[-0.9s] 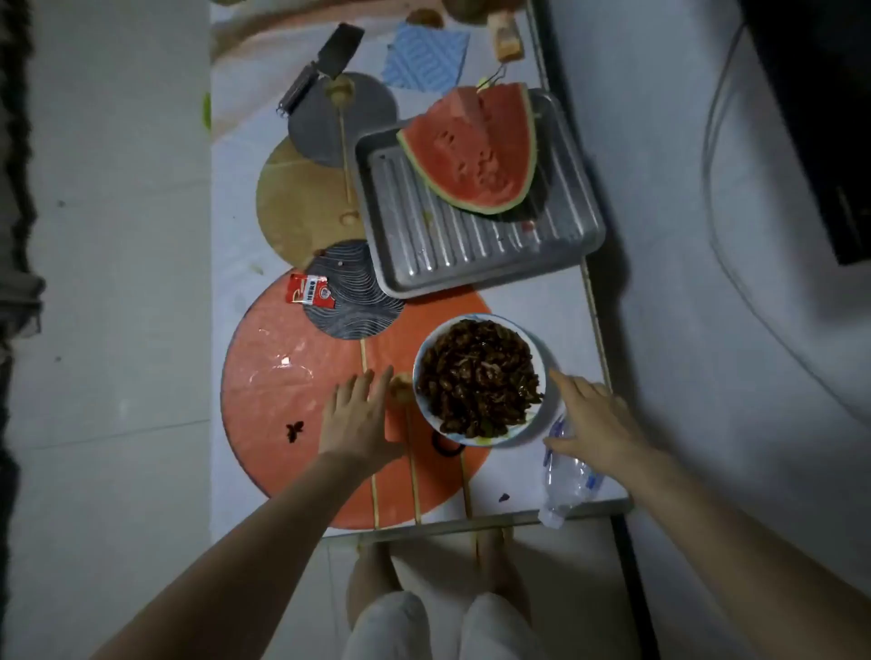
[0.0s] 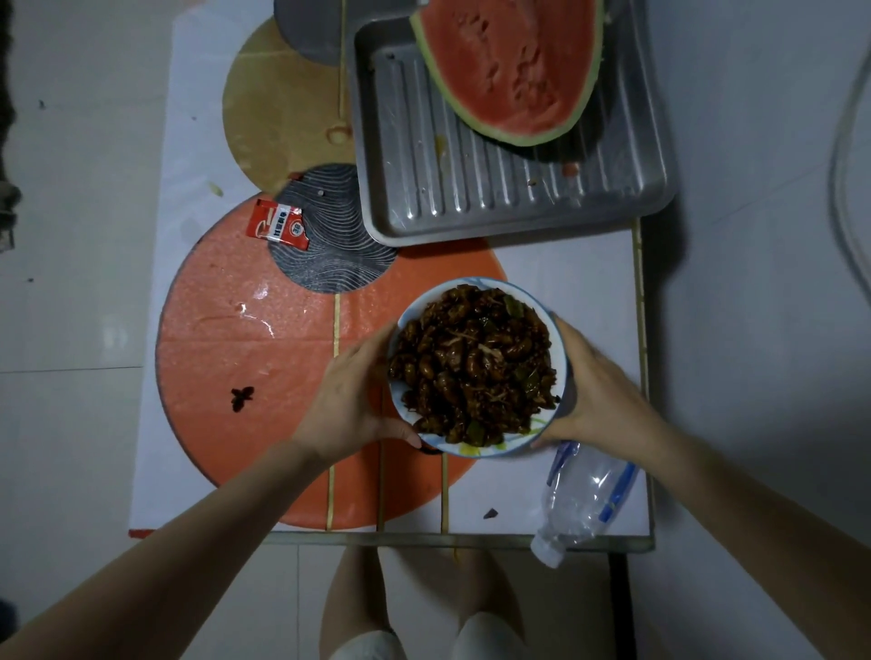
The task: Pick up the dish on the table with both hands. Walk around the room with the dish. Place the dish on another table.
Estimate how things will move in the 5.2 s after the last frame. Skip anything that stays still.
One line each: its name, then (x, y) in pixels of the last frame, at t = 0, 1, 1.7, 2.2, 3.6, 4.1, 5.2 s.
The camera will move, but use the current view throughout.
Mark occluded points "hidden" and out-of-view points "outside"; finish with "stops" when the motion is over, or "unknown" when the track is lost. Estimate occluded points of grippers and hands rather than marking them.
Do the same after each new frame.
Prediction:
blue-rimmed dish of dark stir-fried food: (476, 366) hidden hidden hidden hidden outside outside

